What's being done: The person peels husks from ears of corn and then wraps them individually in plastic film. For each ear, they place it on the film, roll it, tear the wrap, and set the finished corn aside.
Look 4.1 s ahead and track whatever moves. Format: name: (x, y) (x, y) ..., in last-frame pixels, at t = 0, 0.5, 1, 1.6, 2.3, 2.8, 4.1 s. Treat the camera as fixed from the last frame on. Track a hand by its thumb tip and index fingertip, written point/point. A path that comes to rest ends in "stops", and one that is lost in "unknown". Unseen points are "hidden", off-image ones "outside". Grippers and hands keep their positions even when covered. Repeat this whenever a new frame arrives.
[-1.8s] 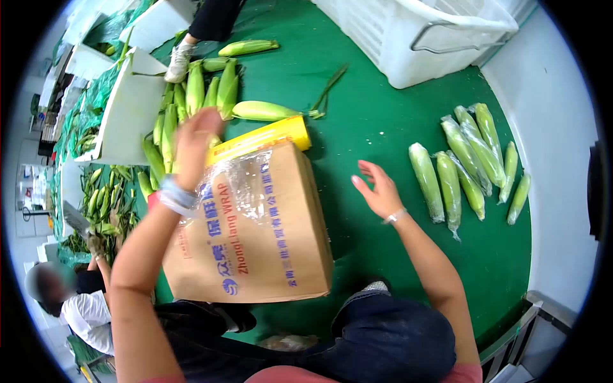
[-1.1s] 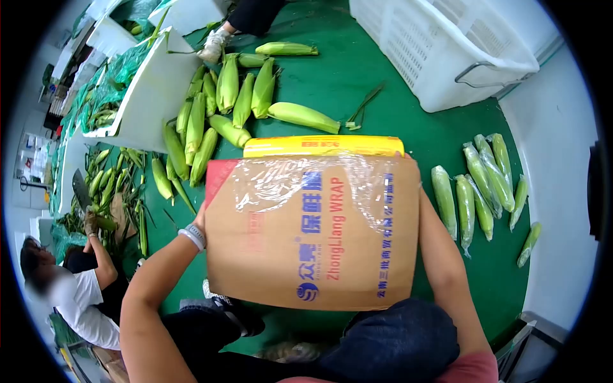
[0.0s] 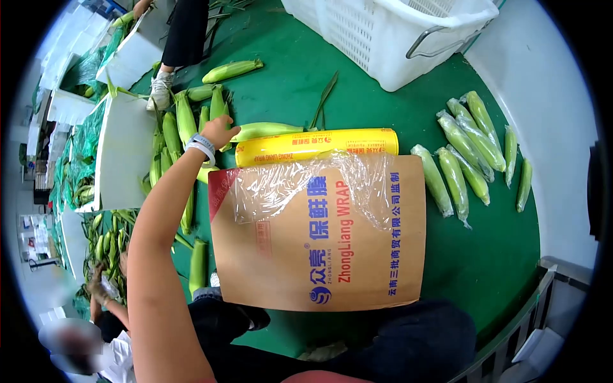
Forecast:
ear of corn: (268, 130) (277, 127) (251, 113) (327, 217) (345, 213) (319, 232) (257, 328)
left hand: (239, 130)/(229, 122) (260, 133)/(259, 117) (231, 150)/(235, 114) (303, 242)/(289, 198) (323, 226)/(315, 194) (233, 263)/(229, 259) (249, 342)/(264, 320)
right hand: (419, 311)/(421, 310) (415, 332)/(416, 335) (380, 248)/(396, 247) (377, 233)/(389, 238) (335, 215)/(334, 200) (319, 241)/(321, 209) (344, 197)/(347, 187)

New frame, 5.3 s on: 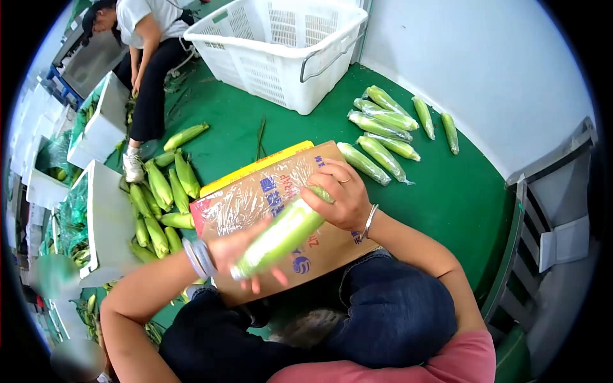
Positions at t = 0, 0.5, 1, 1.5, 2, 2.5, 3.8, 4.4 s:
ear of corn: (283, 233) (386, 135) (394, 228) stops
ear of corn: hidden (195, 252) (188, 235) (248, 174) (276, 181) (261, 200) (250, 306) (227, 233)
left hand: (265, 210)/(286, 244) (200, 278)/(187, 263) (189, 270)/(181, 265) (228, 204)/(215, 173) (258, 212)/(251, 189) (220, 260)/(217, 260) (231, 314)/(252, 302) (196, 211)/(182, 199)
right hand: (320, 199)/(311, 192) (392, 145)/(399, 129) (322, 206)/(334, 193) (324, 224)/(329, 230) (254, 192)/(255, 180) (267, 212)/(253, 192) (282, 184)/(279, 173) (265, 271)/(257, 247)

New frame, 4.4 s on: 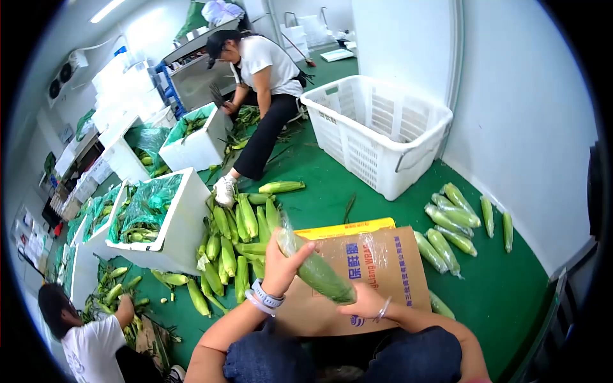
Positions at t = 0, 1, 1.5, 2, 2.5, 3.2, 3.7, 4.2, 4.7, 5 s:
ear of corn: (441, 306) (441, 306) (441, 306) (435, 317) (427, 248) stops
ear of corn: (316, 271) (444, 225) (440, 228) (440, 228) hidden hidden hidden hidden hidden hidden
ear of corn: hidden (269, 284) (253, 278) (243, 255) (292, 223) (305, 226) (308, 270) (284, 268) (280, 263) (288, 266)
corn husk leaves: hidden hidden hidden hidden hidden (259, 262) (302, 269) (386, 277) (309, 291) (327, 316)
left hand: (312, 244)/(301, 232) (270, 291)/(258, 294) (258, 282)/(254, 280) (254, 280)/(230, 265) (279, 258)/(258, 233) (316, 262)/(291, 229) (305, 246)/(326, 245) (262, 241)/(286, 242) (250, 238)/(284, 233) (262, 243)/(287, 238)
right hand: (336, 309)/(336, 289) (456, 243)/(464, 228) (435, 335)/(444, 326) (434, 319)/(442, 307) (410, 220)/(416, 210) (313, 274)/(309, 271) (323, 203)/(320, 207) (340, 272)/(349, 261) (310, 307)/(314, 288) (315, 305)/(318, 293)

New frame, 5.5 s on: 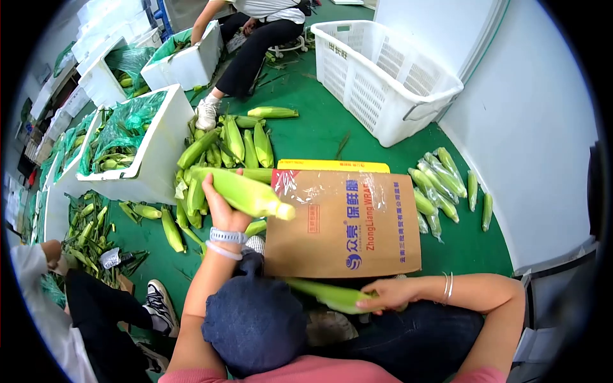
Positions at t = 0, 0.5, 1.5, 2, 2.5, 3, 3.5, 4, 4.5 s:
ear of corn: (244, 193) (257, 189) (360, 203) (331, 208) (343, 211) (340, 204) (337, 206) (326, 202) (352, 228)
corn husk leaves: (333, 296) (330, 225) (319, 94) stops
left hand: (208, 173)/(232, 169) (228, 172)/(248, 171) (364, 225)/(357, 196) (340, 204)/(335, 191) (347, 227)/(345, 197) (342, 213)/(339, 192) (340, 213)/(339, 195) (301, 161)/(328, 175) (331, 234)/(342, 208)
right hand: (357, 299)/(361, 299) (341, 74)/(348, 76) (389, 190)/(398, 176) (375, 196)/(376, 187) (377, 183)/(384, 173) (372, 260)/(371, 249) (369, 222)/(376, 213) (345, 251)/(338, 238) (366, 249)/(367, 240)

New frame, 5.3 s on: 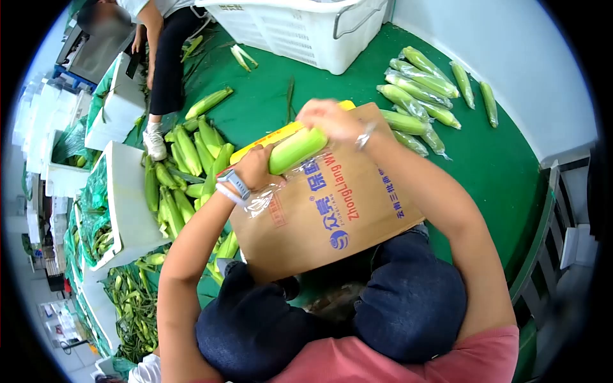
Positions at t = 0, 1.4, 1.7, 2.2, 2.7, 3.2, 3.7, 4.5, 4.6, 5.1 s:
ear of corn: (295, 150) (302, 163) (308, 269) (230, 299) (333, 184) (412, 79) (371, 88) stops
ear of corn: hidden hidden hidden hidden hidden (221, 206) (199, 191) (305, 182) (317, 203) (303, 205)
left hand: (284, 181)/(272, 149) (316, 181)/(304, 142) (290, 273)/(309, 250) (212, 232)/(252, 214) (256, 161)/(260, 173) (214, 198)/(203, 203) (202, 228)/(197, 206) (324, 234)/(318, 187) (328, 241)/(321, 191) (321, 224)/(296, 188)
right hand: (310, 118)/(303, 118) (316, 129)/(315, 122) (320, 142)/(324, 137) (308, 257)/(289, 221) (362, 161)/(356, 147) (438, 98)/(442, 79) (308, 176)/(303, 151) (339, 171)/(344, 128) (351, 184)/(362, 149) (348, 233)/(350, 213)

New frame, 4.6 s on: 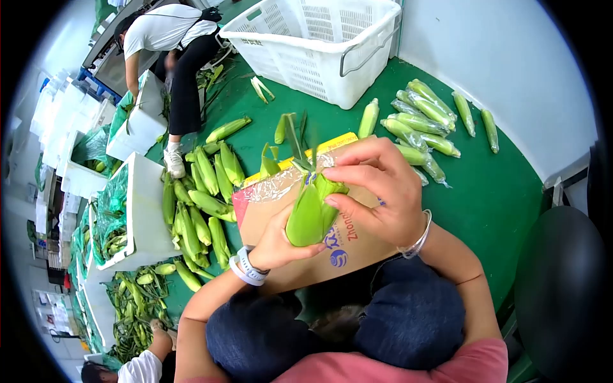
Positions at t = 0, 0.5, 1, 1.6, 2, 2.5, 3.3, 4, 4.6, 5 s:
ear of corn: (312, 211) (301, 212) (285, 203) (249, 139) (312, 170) (299, 177) (291, 239) (307, 296) (262, 210) (299, 200)
left hand: (323, 248)/(319, 206) (318, 234)/(299, 202) (299, 237)/(294, 208) (262, 170)/(236, 155) (305, 194)/(289, 166) (289, 216)/(278, 206) (316, 270)/(311, 248) (290, 294)/(304, 279) (240, 188)/(249, 172) (295, 199)/(268, 179)
right hand: (335, 192)/(340, 164) (331, 228)/(330, 210) (300, 249)/(289, 237) (331, 192)/(348, 192) (403, 186)/(392, 187) (292, 194)/(280, 165) (297, 226)/(289, 212) (313, 168)/(316, 161) (285, 251)/(272, 242) (331, 210)/(326, 182)

